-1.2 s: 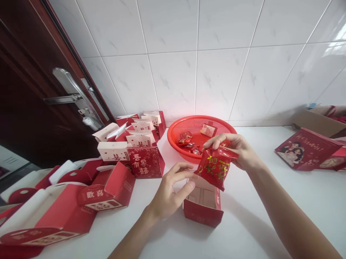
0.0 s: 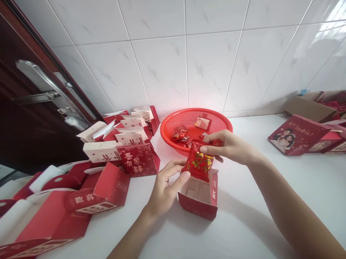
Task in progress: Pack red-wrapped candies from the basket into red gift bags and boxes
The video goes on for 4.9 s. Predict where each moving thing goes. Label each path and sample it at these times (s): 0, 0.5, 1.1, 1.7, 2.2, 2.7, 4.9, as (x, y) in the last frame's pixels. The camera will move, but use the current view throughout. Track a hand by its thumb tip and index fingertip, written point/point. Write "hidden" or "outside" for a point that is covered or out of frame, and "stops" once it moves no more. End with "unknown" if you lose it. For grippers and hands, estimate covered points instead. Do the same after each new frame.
red snack packet with gold characters: (198, 163) (204, 173) (201, 176) (195, 185) (189, 197) (207, 198) hidden
red gift box with rounded flaps: (198, 196) (204, 197) (203, 196) (202, 199) (206, 207) (209, 207) (206, 197)
left hand: (189, 171)/(193, 174) (195, 193)/(199, 170) (197, 181)/(200, 177) (200, 207)/(194, 171) (204, 229)/(199, 171) (206, 231)/(200, 172) (198, 204)/(197, 173)
right hand: (199, 149)/(210, 157) (204, 164)/(213, 173) (202, 174)/(205, 177) (201, 179)/(205, 188) (206, 198)/(209, 211) (209, 189)/(210, 195) unknown

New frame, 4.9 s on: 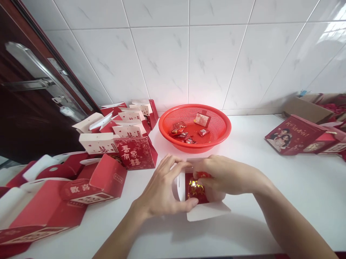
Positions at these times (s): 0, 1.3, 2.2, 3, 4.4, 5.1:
small red and white candy packet: (203, 132) (203, 132) (203, 132) hidden (218, 122) (210, 146)
red plastic basket: (195, 127) (195, 127) (195, 127) hidden (206, 136) (206, 136)

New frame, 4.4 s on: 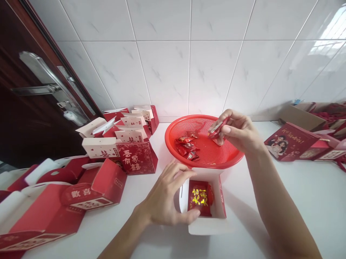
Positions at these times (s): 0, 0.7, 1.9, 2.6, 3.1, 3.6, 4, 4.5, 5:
red gift box with rounded flaps: (204, 199) (204, 198) (203, 198) (204, 197) (201, 194) (197, 194) (197, 194) (196, 197) (195, 207)
small red and white candy packet: (217, 129) (210, 151) hidden hidden (202, 200) (202, 200) (202, 200) (202, 200) hidden
left hand: (196, 209)/(198, 176) (196, 207)/(197, 176) (194, 205)/(196, 173) (194, 202)/(195, 172) (189, 193)/(191, 169) (185, 186)/(188, 170) (189, 187)/(189, 169) (176, 179)/(181, 179) (181, 197)/(180, 175)
right hand: (220, 130)/(222, 127) (214, 157)/(211, 149) (198, 191)/(201, 196) (204, 193)/(208, 202) unknown

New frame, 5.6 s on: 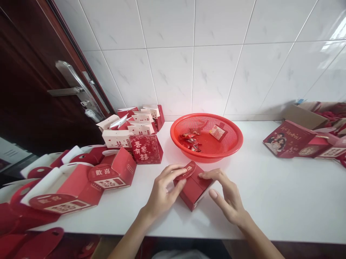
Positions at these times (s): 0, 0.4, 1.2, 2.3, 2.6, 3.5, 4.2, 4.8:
red gift box with rounded flaps: (193, 186) (197, 186) (230, 186) (308, 167) (328, 163) (325, 157) stops
red floral gift bag: (145, 149) (145, 149) (145, 149) (145, 149) (145, 149) (174, 170) (182, 176) (186, 173)
left hand: (183, 179)/(187, 169) (192, 188)/(194, 175) (220, 215)/(226, 193) (183, 168)/(188, 167) (168, 155)/(172, 151) (174, 156)/(178, 154) (181, 157)/(184, 155) (181, 156)/(185, 151)
right hand: (210, 189)/(202, 179) (207, 178)/(208, 178) (222, 195)/(225, 175) unknown

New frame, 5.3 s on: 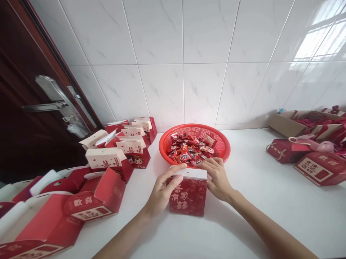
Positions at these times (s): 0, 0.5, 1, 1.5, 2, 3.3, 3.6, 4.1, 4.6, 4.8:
left hand: (182, 174)/(187, 166) (185, 172)/(188, 161) (166, 173)/(172, 159) (163, 166)/(171, 163) (163, 166)/(169, 161) (183, 154)/(181, 139) (181, 150)/(184, 143) (179, 153)/(181, 144) (188, 152)/(186, 140) (186, 151)/(185, 140)
right hand: (203, 171)/(193, 170) (197, 169)/(186, 168) (192, 160)/(191, 153) (192, 159)/(193, 158) (194, 151)/(192, 151) (189, 146)/(189, 142) (189, 146)/(193, 142) (195, 142)/(196, 138) (183, 145)/(188, 142) (183, 140)/(188, 144)

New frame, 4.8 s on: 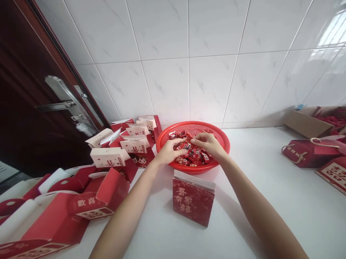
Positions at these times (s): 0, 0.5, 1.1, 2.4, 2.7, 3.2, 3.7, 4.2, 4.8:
handful of red-wrapped candies: hidden (182, 143) (174, 136) (176, 141) (176, 138) (172, 137) stops
left hand: (191, 152)/(189, 140) (190, 145)/(191, 143) (175, 133)/(174, 135) (177, 133)/(179, 136) (182, 136)/(181, 136) stops
right hand: (187, 141)/(192, 144) (186, 139)/(192, 143) (187, 137)/(191, 142) (189, 141)/(181, 143) (187, 144)/(181, 147) (198, 153)/(196, 156) (213, 153)/(202, 152) (207, 157)/(206, 159) (205, 146)/(201, 147)

